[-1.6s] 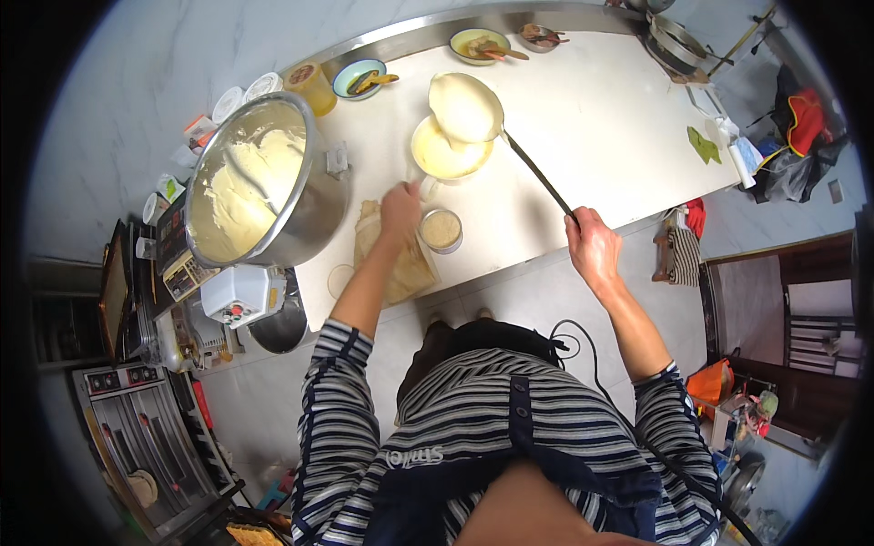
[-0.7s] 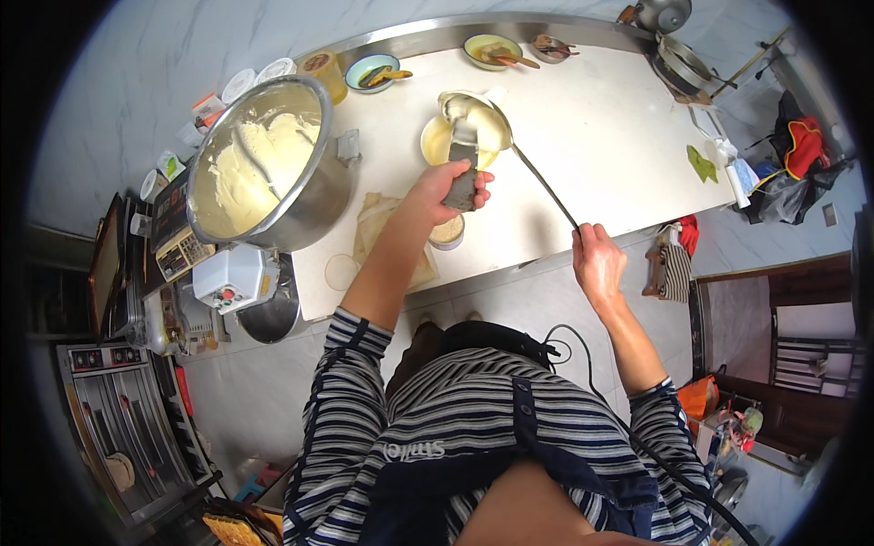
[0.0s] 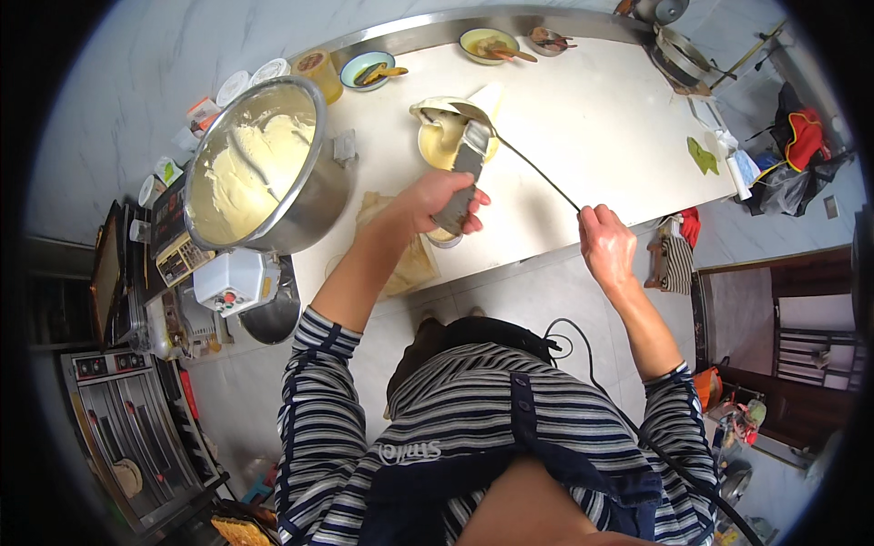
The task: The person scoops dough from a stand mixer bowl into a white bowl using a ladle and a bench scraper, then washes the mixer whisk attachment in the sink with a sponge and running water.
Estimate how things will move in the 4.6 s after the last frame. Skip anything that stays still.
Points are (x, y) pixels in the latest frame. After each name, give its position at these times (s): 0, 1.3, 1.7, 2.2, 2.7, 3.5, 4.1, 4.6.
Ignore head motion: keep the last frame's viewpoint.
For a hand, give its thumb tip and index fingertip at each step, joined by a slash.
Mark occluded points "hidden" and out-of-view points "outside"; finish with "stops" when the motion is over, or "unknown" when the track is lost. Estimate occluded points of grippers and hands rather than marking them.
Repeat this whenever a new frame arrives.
long-handled metal ladle: (492, 131) (287, 162) (267, 190) (248, 218) (248, 218) hidden hidden hidden
flat metal spatula: (463, 177) (459, 161) (454, 168) (455, 170) (451, 164) (465, 166) stops
round translucent plastic scraper: hidden hidden hidden hidden hidden (720, 144) (707, 146) (696, 148)
left hand: (469, 180)/(479, 199) (465, 202)/(472, 191) (442, 210)/(445, 207) (435, 210)/(438, 207) (418, 210)/(420, 205) (371, 197)/(349, 189) (531, 185)/(505, 175) (508, 276)/(488, 274)
right hand: (588, 221)/(589, 224) (305, 203)/(312, 207) (395, 190)/(391, 182) (519, 208)/(517, 190) (478, 180)/(470, 157) (683, 178)/(695, 178) (693, 152)/(704, 154) (705, 150)/(704, 151)

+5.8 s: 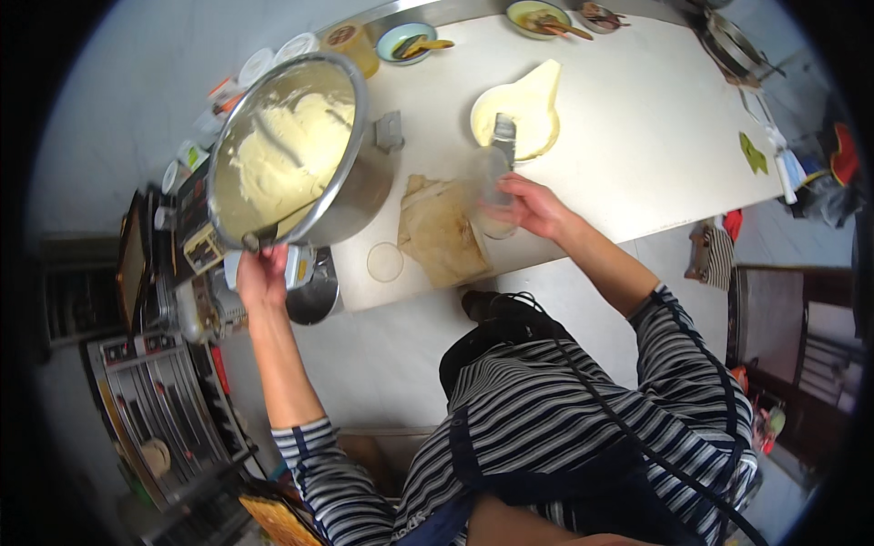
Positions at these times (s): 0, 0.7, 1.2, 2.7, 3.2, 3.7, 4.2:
long-handled metal ladle: (289, 218) (279, 201) (266, 199) (204, 203) (219, 207) (213, 194) (205, 165)
round translucent plastic scraper: (488, 186) (551, 182) (468, 179) (205, 161) (205, 128) (201, 115) (208, 122)
left hand: (250, 239)/(258, 238) (237, 238)/(231, 229) (253, 214)/(245, 218) (195, 284)/(208, 306) (197, 285)/(205, 307) (196, 278)/(204, 303) (196, 257)/(203, 285)
right hand: (508, 187)/(503, 182) (569, 168)/(570, 171) (507, 144)/(503, 152) (258, 147)/(238, 131) (257, 106)/(226, 98) (248, 88)/(218, 74) (239, 96)/(214, 84)

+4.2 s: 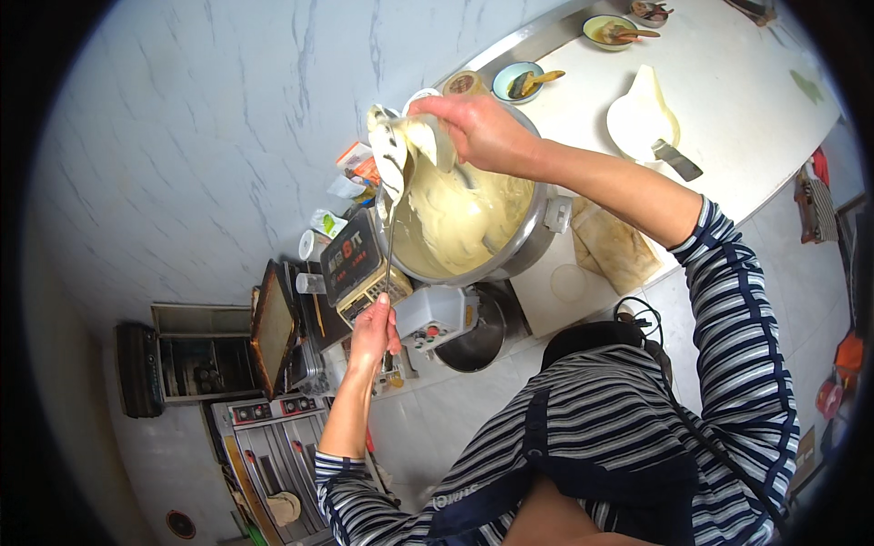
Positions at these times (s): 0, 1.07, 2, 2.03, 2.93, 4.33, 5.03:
long-handled metal ladle: (393, 198) (376, 215) (406, 211) (405, 211) (398, 216) (367, 223) (368, 166)
round translucent plastic scraper: (427, 136) (479, 76) (459, 164) (460, 164) (487, 145) (472, 143) (489, 188)
left hand: (383, 295)/(391, 323) (370, 329)/(379, 357) (385, 311)/(391, 336) (383, 310)/(389, 335) (376, 326)/(382, 353) (377, 322)/(388, 343) (407, 254)/(399, 261)
right hand: (439, 121)/(410, 110) (514, 74)/(493, 64) (479, 161)/(456, 146) (481, 161)/(459, 146) (523, 125)/(494, 121) (511, 121)/(466, 129) (492, 185)/(488, 186)

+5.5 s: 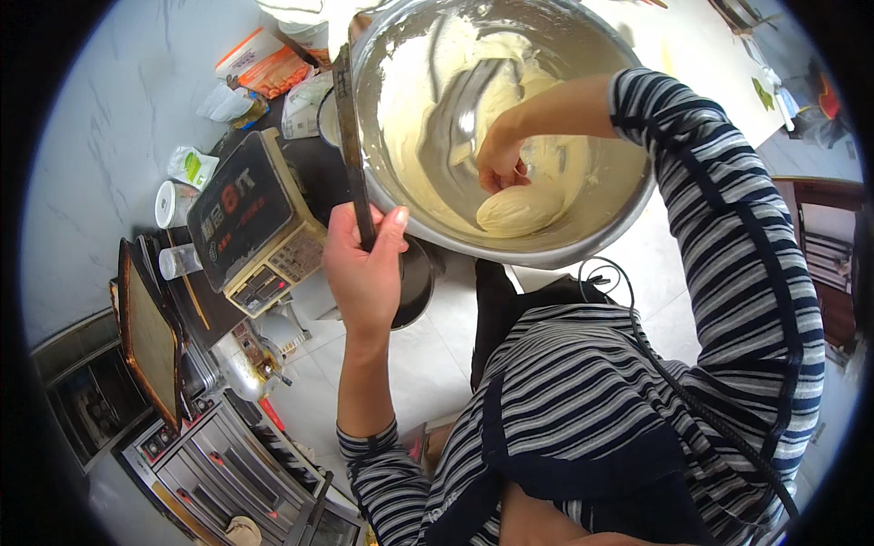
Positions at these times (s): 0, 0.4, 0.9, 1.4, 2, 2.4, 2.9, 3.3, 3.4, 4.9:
long-handled metal ladle: (337, 38) (415, 32) (499, 87) (402, 84) (417, 45) (423, 52) (444, 44) (435, 4) outside (680, 74)
round translucent plastic scraper: (518, 202) (561, 103) (586, 37) (608, 47) (537, 134) (515, 162) (461, 188) (608, 80) (647, 48) (670, 34)
large steel mixer bowl: (503, 130) (517, 132) (517, 132) (517, 132) (491, 134) (502, 144) (523, 145) (529, 131) stops
left hand: (395, 211)/(381, 225) (363, 218)/(357, 240) (420, 267)/(417, 301) (375, 275)/(381, 305) (418, 223)/(402, 242) (421, 231)/(408, 246) (428, 232)/(422, 247) (386, 207)/(398, 235) (406, 193)/(413, 224) (661, 151)/(655, 159)
right hand: (507, 188)/(505, 195) (575, 61)/(555, 63) (630, 50)/(595, 33) (657, 56)/(629, 35) (468, 99)/(466, 97) (525, 157)/(524, 156) (470, 184)/(473, 187) (640, 70)/(623, 67) (681, 44)/(665, 41) (684, 43)/(678, 35)

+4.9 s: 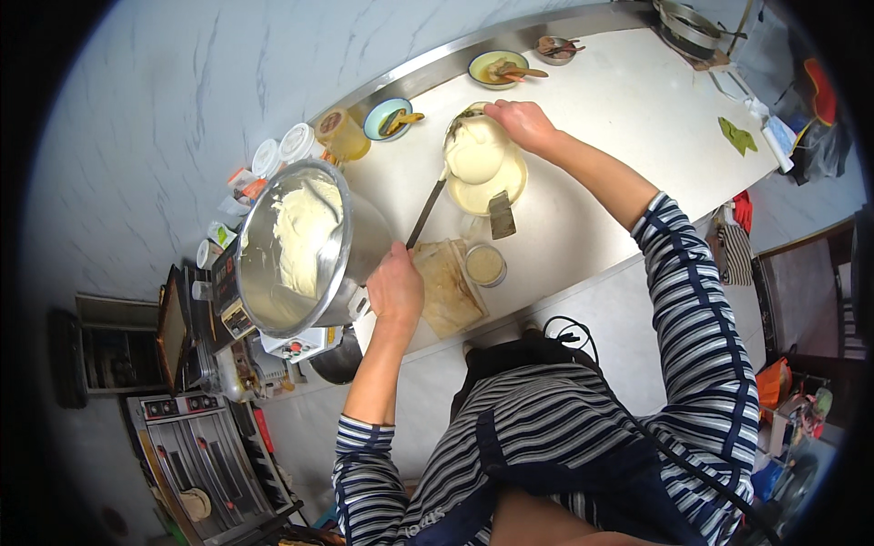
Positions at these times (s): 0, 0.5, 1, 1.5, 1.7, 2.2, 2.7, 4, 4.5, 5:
long-handled metal ladle: (449, 167) (444, 135) (434, 157) (448, 172) (446, 168) (453, 172) (425, 176) (459, 182) (425, 166) (448, 140)
round translucent plastic scraper: (477, 119) (491, 169) (542, 178) (464, 115) (480, 139) (461, 132) (514, 165) (490, 124) (537, 198) (469, 183)
left hand: (410, 252)/(401, 260) (409, 229)/(403, 237) (414, 250)/(412, 258) (428, 265)/(424, 271) (436, 266)/(432, 272) (452, 275)/(448, 280) (431, 273)/(435, 285) (451, 277)/(448, 288) (421, 275)/(421, 299) (441, 273)/(451, 295)
right hand: (499, 120)/(492, 114) (509, 160)/(493, 157) (566, 189)/(544, 180) (489, 116)/(484, 111) (493, 128)/(491, 125) (464, 140)/(466, 136) (543, 175)/(527, 163) (522, 127)/(518, 119) (560, 213)/(541, 200) (499, 199)/(466, 183)

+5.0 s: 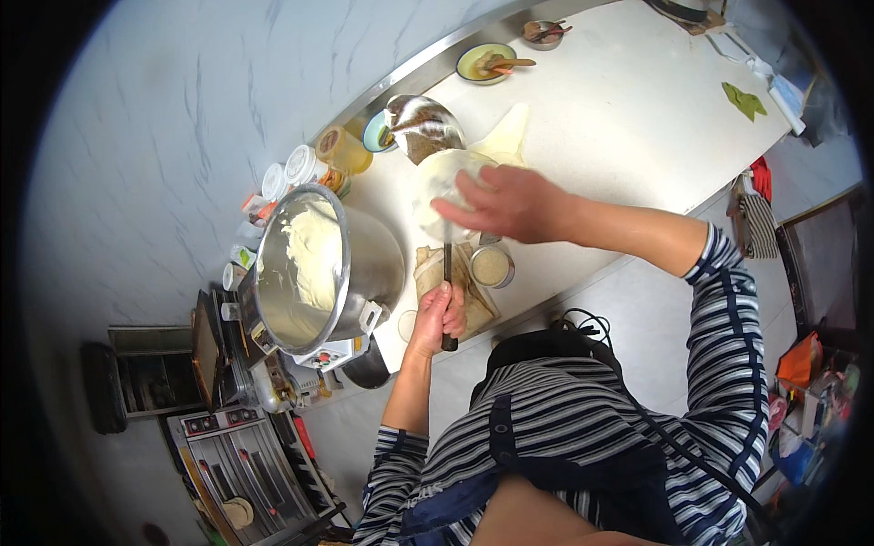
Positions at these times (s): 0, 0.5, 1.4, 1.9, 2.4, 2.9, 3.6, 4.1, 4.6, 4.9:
long-handled metal ladle: (436, 147) (454, 211) (424, 188) (354, 203) (189, 298) (218, 281) (213, 260) (215, 253) (220, 279) (216, 264)
round translucent plastic scraper: (452, 194) (463, 137) (445, 160) (547, 170) (412, 101) (352, 253) (396, 252) (395, 287) (345, 311) (387, 296)
large steel mixer bowl: (321, 270) (321, 270) (321, 270) (321, 270) (321, 270) (336, 269) (343, 276) (350, 277) stops
left hand: (444, 282)/(457, 303) (452, 305)/(454, 324) (444, 291)/(458, 318) (390, 311)/(408, 322) (265, 367)/(274, 377) (255, 307)/(261, 314) (267, 302)/(266, 311) (269, 296)/(271, 306) (277, 321)/(277, 332) (271, 306)/(273, 316)
right hand: (487, 205)/(447, 195) (471, 123)/(451, 114) (462, 192)/(431, 167) (562, 164)/(554, 161) (426, 93)/(414, 91) (351, 244)/(353, 243) (395, 241)/(393, 240) (396, 279)/(395, 276) (354, 305)/(353, 304) (389, 298)/(388, 301)

